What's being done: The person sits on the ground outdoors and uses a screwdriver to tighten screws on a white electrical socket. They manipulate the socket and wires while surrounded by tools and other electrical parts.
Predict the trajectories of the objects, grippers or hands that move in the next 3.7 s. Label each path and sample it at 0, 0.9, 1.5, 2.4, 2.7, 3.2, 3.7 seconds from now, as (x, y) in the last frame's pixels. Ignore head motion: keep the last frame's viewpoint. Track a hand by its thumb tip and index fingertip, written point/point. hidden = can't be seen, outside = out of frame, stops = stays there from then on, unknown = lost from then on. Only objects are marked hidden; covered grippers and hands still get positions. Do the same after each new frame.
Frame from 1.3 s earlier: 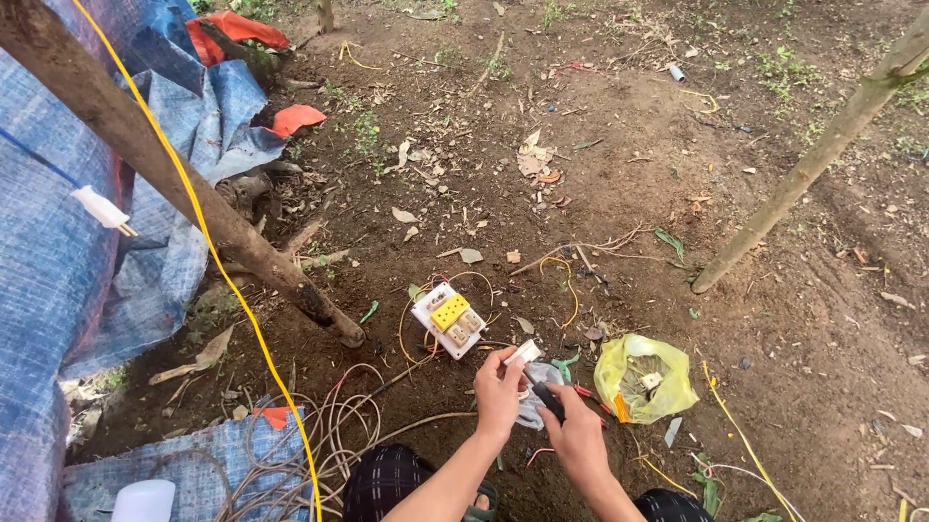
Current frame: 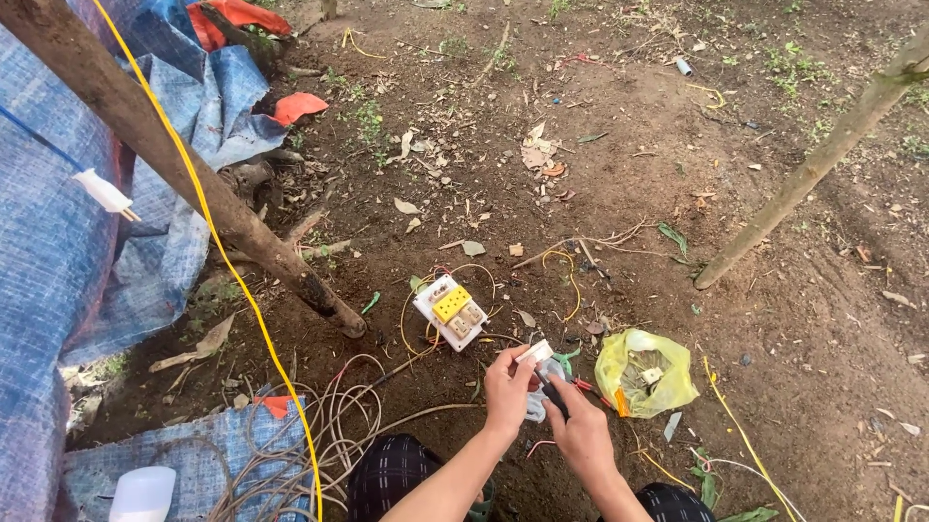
black-handled screwdriver: (553, 394) (551, 390) (552, 400) (550, 393) (544, 391) (536, 389) (535, 390)
left hand: (530, 365)/(533, 349) (532, 371)/(535, 355) (533, 362)/(538, 348) (504, 344)/(518, 345) (504, 348)/(520, 348) (511, 354)/(523, 357) (514, 360)/(522, 358)
right hand: (547, 408)/(552, 376) (551, 405)/(547, 384) (558, 391)/(549, 397) (549, 406)/(544, 380) (546, 407)/(552, 379) (538, 403)/(546, 381) (539, 399)/(525, 384)

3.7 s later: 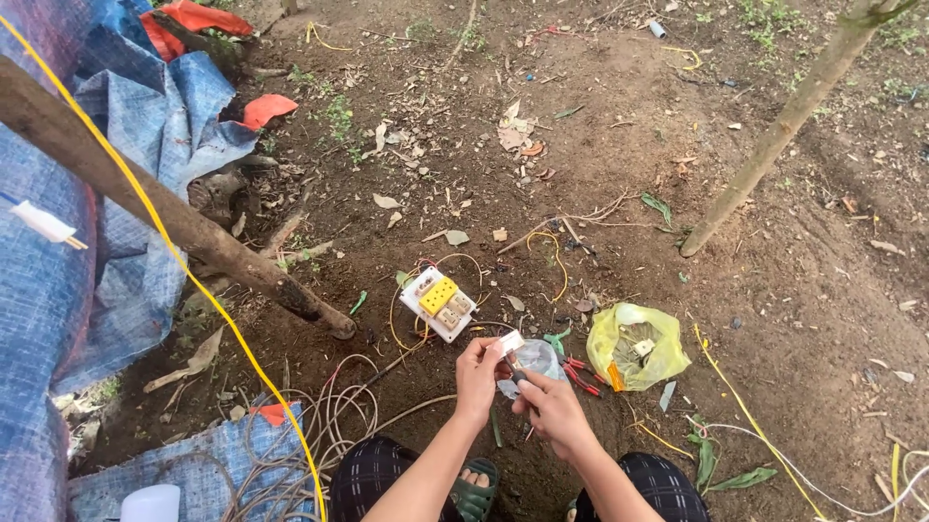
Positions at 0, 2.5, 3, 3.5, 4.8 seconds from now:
small white socket housing: (509, 344) (525, 330) (532, 329) (541, 336) (524, 327)
black-handled screwdriver: (520, 376) (554, 333) (563, 327) (567, 329) (547, 323)
right hand: (524, 385)/(510, 370) (546, 324)/(536, 337) (553, 320)/(547, 342) (556, 327)/(548, 346) (533, 327)/(531, 333)

